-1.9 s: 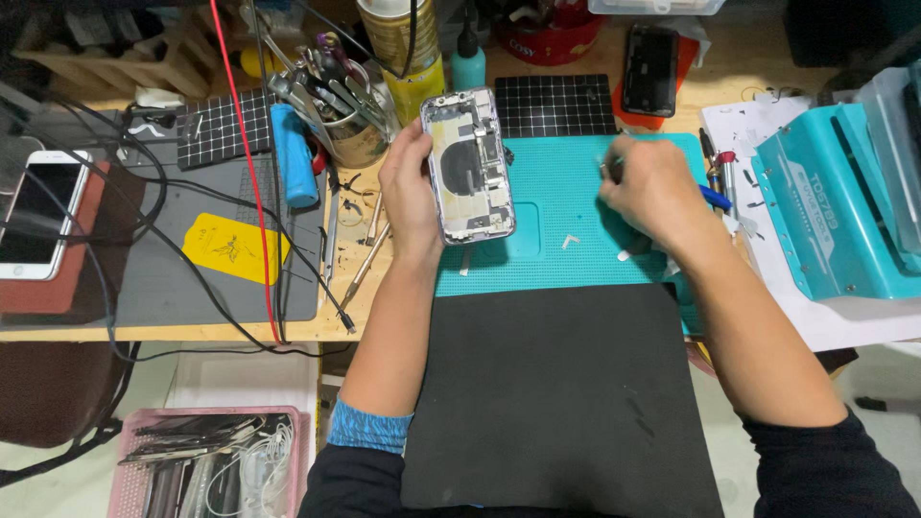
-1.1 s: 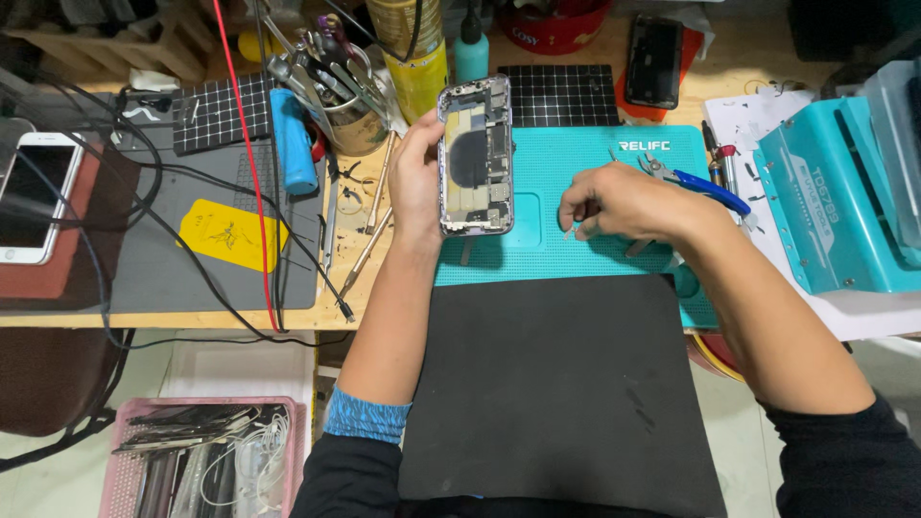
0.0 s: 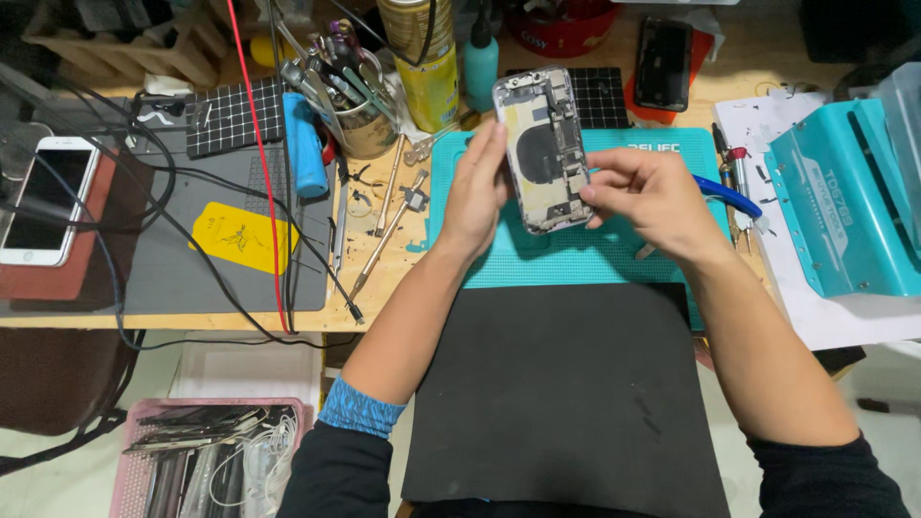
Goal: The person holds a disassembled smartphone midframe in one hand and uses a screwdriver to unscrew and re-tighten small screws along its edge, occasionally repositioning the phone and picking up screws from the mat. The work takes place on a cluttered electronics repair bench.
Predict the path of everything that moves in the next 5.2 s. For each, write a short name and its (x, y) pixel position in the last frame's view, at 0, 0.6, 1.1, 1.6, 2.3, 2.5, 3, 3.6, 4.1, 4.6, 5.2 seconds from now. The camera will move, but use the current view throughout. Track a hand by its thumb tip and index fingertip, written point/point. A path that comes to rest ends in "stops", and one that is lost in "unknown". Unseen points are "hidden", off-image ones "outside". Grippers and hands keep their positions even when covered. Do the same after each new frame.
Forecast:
open smartphone midframe: (543, 150) (535, 179) (537, 184) (541, 189) (520, 178) (537, 179) (536, 184) (505, 159) (504, 159) (507, 161) (488, 156)
bronze precision screwdriver: hidden hidden (638, 197) (638, 197) (638, 197) (638, 197) (639, 175) (660, 115) (655, 119) (581, 153) (574, 142)
left hand: (495, 123)/(528, 110) (494, 142)/(565, 145) (493, 143)/(575, 154) (510, 153)/(578, 164) (493, 135)/(553, 149) (522, 140)/(560, 148) (509, 129)/(572, 148) (451, 113)/(531, 104) (441, 113)/(542, 107) (450, 117)/(549, 112) (426, 112)/(527, 106)
right hand: (584, 186)/(571, 161) (555, 155)/(563, 129) (654, 141)/(629, 168) (602, 196)/(614, 200) (664, 147)/(666, 139) (659, 183)/(663, 168) (619, 185)/(617, 170) (676, 117)/(653, 109) (653, 126)/(654, 112) (579, 163)/(580, 143) (614, 105)/(605, 127)

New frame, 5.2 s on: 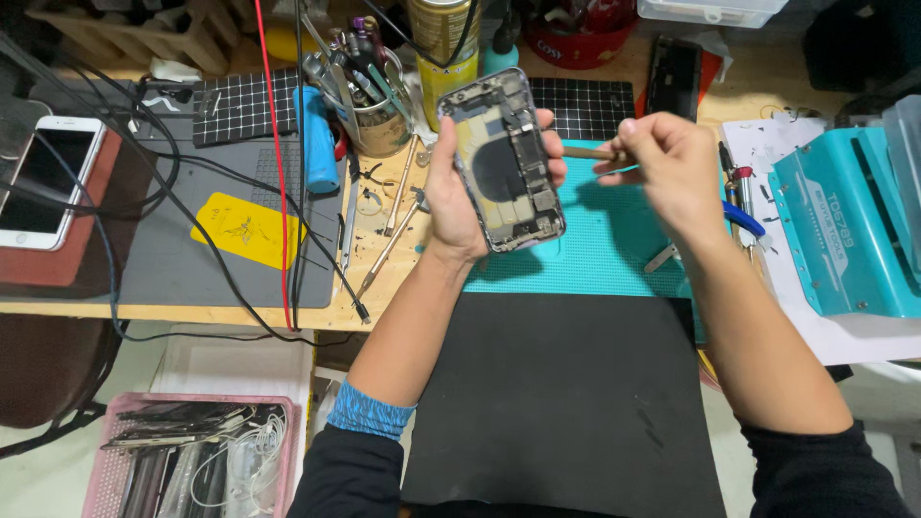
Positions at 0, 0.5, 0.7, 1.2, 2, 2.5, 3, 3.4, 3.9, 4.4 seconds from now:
open smartphone midframe: (501, 161) (483, 157) (496, 162) (547, 191) (549, 204) (553, 208) (550, 212) (553, 218) (550, 219) (547, 197)
bronze precision screwdriver: (590, 152) (573, 134) (587, 144) (702, 134) (691, 118) (700, 104) (692, 115) (692, 110) (697, 119) (727, 168)
left hand: (442, 115)/(544, 114) (417, 115)/(518, 104) (431, 114)/(535, 111) (503, 126)/(589, 140) (519, 141)/(595, 173) (529, 142)/(600, 171) (530, 140)/(598, 175) (536, 145)/(602, 185) (525, 139)/(605, 177) (514, 145)/(587, 160)
right hand: (625, 118)/(614, 140) (612, 118)/(603, 106) (588, 155)/(560, 135) (655, 134)/(677, 123) (640, 126)/(650, 122) (653, 114)/(664, 110) (639, 131)/(646, 121) (650, 125)/(659, 122) (652, 130)/(666, 121) (684, 143)/(667, 144)

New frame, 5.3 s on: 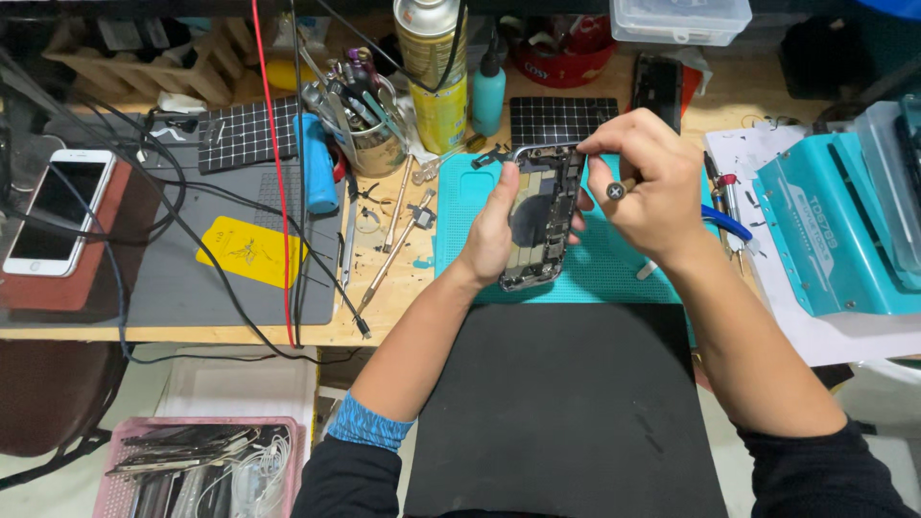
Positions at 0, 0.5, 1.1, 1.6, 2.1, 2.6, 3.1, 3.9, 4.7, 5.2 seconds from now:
open smartphone midframe: (543, 216) (534, 204) (541, 213) (544, 209) (556, 215) (546, 210) (536, 210) (537, 205) stops
bronze precision screwdriver: (620, 189) (608, 211) (618, 213) (610, 221) (617, 210) (692, 196) (663, 175) (641, 186) (648, 153) (583, 212)
left hand: (506, 161)/(579, 183) (483, 144)/(568, 157) (490, 146)/(579, 160) (504, 161)/(574, 162) (547, 202)/(580, 183) (505, 156)/(583, 164) (482, 142)/(573, 151) (488, 154)/(574, 157) (470, 145)/(566, 158) (487, 146)/(555, 150)
right hand: (596, 159)/(588, 150) (565, 189)/(575, 161) (588, 167)/(592, 164) (572, 182)/(581, 165) (574, 181)/(586, 168) (708, 147)/(653, 155) (613, 171)/(619, 168) (595, 169)/(606, 168) (611, 152)/(616, 147) (555, 188)/(554, 156)

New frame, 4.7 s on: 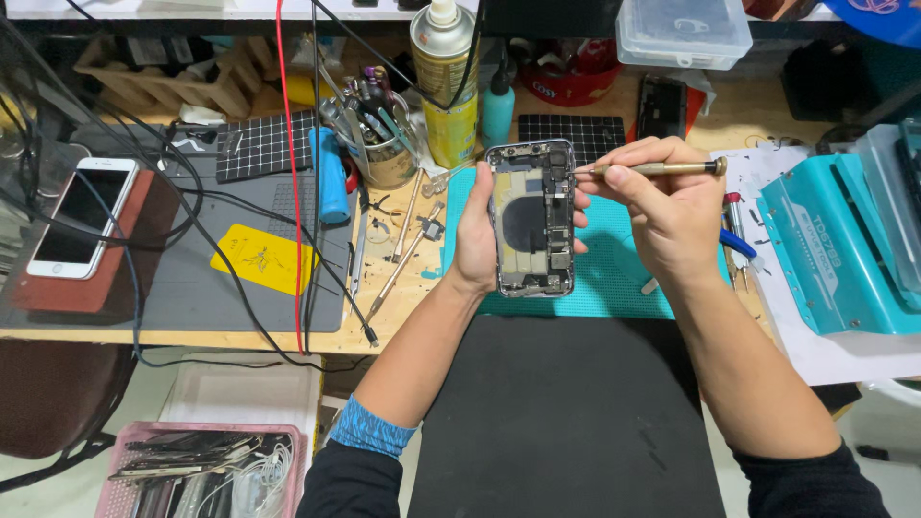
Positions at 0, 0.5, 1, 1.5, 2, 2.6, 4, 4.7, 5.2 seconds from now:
open smartphone midframe: (532, 219) (539, 216) (545, 222) (532, 212) (506, 199) (500, 196) (558, 224) (565, 224) (557, 219)
bronze precision screwdriver: (652, 170) (589, 226) (592, 228) (695, 163) (693, 161) (589, 133) (667, 206) (682, 206) (730, 198)
small dual camera module: (558, 158) (564, 155) (575, 175) (627, 164) (609, 159) (564, 160) hidden hidden hidden
left hand: (478, 159)/(572, 173) (495, 160)/(562, 165) (517, 161)/(584, 185) (479, 153)/(564, 158) (446, 148)/(525, 132) (451, 149)/(514, 145) (560, 225)/(596, 193) (575, 220)/(599, 199) (563, 211)/(592, 188)
right hand: (616, 169)/(621, 164) (561, 203)/(560, 172) (583, 186)/(584, 174) (659, 150)/(655, 170) (638, 156)/(637, 153) (558, 134)/(561, 140) (629, 199)/(646, 194) (644, 200)/(663, 193) (722, 176)/(689, 204)

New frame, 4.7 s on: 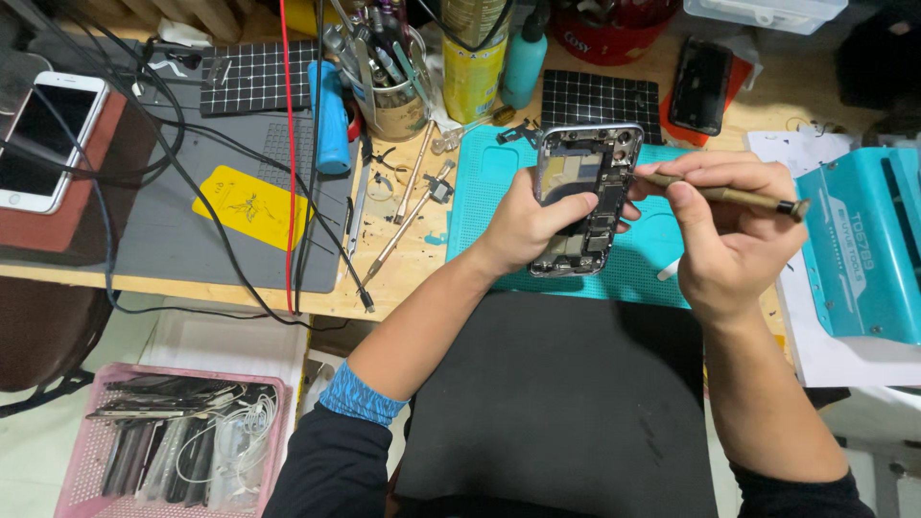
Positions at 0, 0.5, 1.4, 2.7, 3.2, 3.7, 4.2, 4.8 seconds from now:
open smartphone midframe: (584, 200) (576, 193) (575, 171) (560, 185) (558, 204) (564, 209) (567, 203) (571, 203)
bronze precision screwdriver: (719, 193) (776, 190) (698, 185) (708, 142) (614, 175) (645, 161) (667, 176) (628, 155)
left hand: (595, 196)/(624, 176) (584, 185)/(619, 163) (587, 186)/(601, 150) (578, 178)/(592, 165) (560, 179)/(596, 178) (569, 180)/(609, 186) (556, 147)/(613, 161) (544, 139)/(607, 160)
right hand: (677, 182)/(700, 177) (773, 164)/(727, 191) (686, 173)/(672, 227) (695, 138)/(685, 183) (595, 187)/(595, 156) (624, 158)/(616, 149) (631, 155)/(629, 151) (599, 161)/(620, 151)

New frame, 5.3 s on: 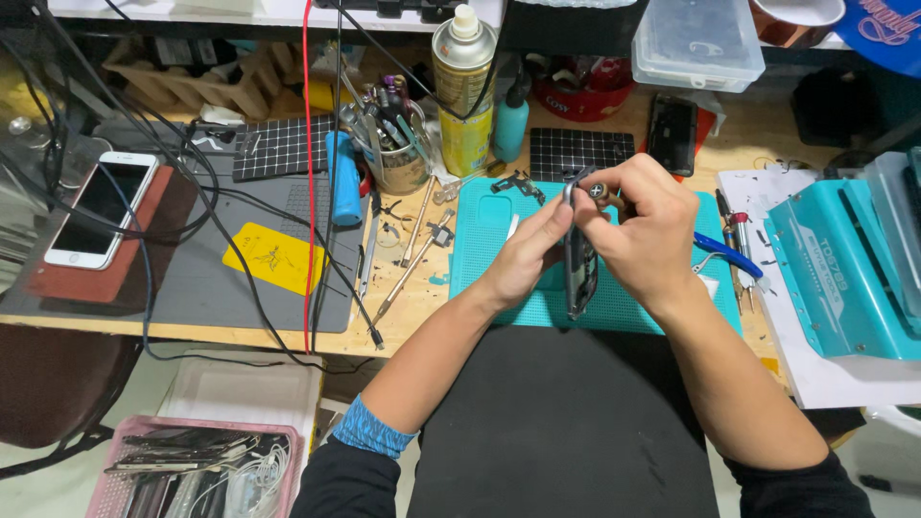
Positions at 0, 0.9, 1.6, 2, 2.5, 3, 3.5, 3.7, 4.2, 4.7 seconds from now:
open smartphone midframe: (580, 248) (575, 228) (558, 214) (540, 205) (536, 208) (539, 213) (542, 214) (543, 216) (540, 222) (536, 221)
bronze precision screwdriver: (609, 196) (635, 180) (648, 172) (638, 180) (646, 162) (662, 187) (648, 191) (656, 177) (557, 221) (578, 220)
left hand: (562, 204)/(601, 200) (560, 207)/(568, 161) (557, 199)/(549, 147) (518, 175)/(532, 140) (489, 170)/(555, 160) (489, 170)/(561, 167) (508, 180)/(569, 174) (499, 175)/(566, 171) (498, 167)/(548, 174) (501, 167)/(562, 191)
right hand: (580, 192)/(589, 183) (597, 188)/(604, 192) (612, 195)/(612, 196) (605, 198)/(604, 201) (619, 172)/(605, 181) (640, 189)/(628, 220) (626, 195)/(619, 228) (641, 177)/(634, 207) (553, 246)/(543, 211) (562, 257)/(576, 243)

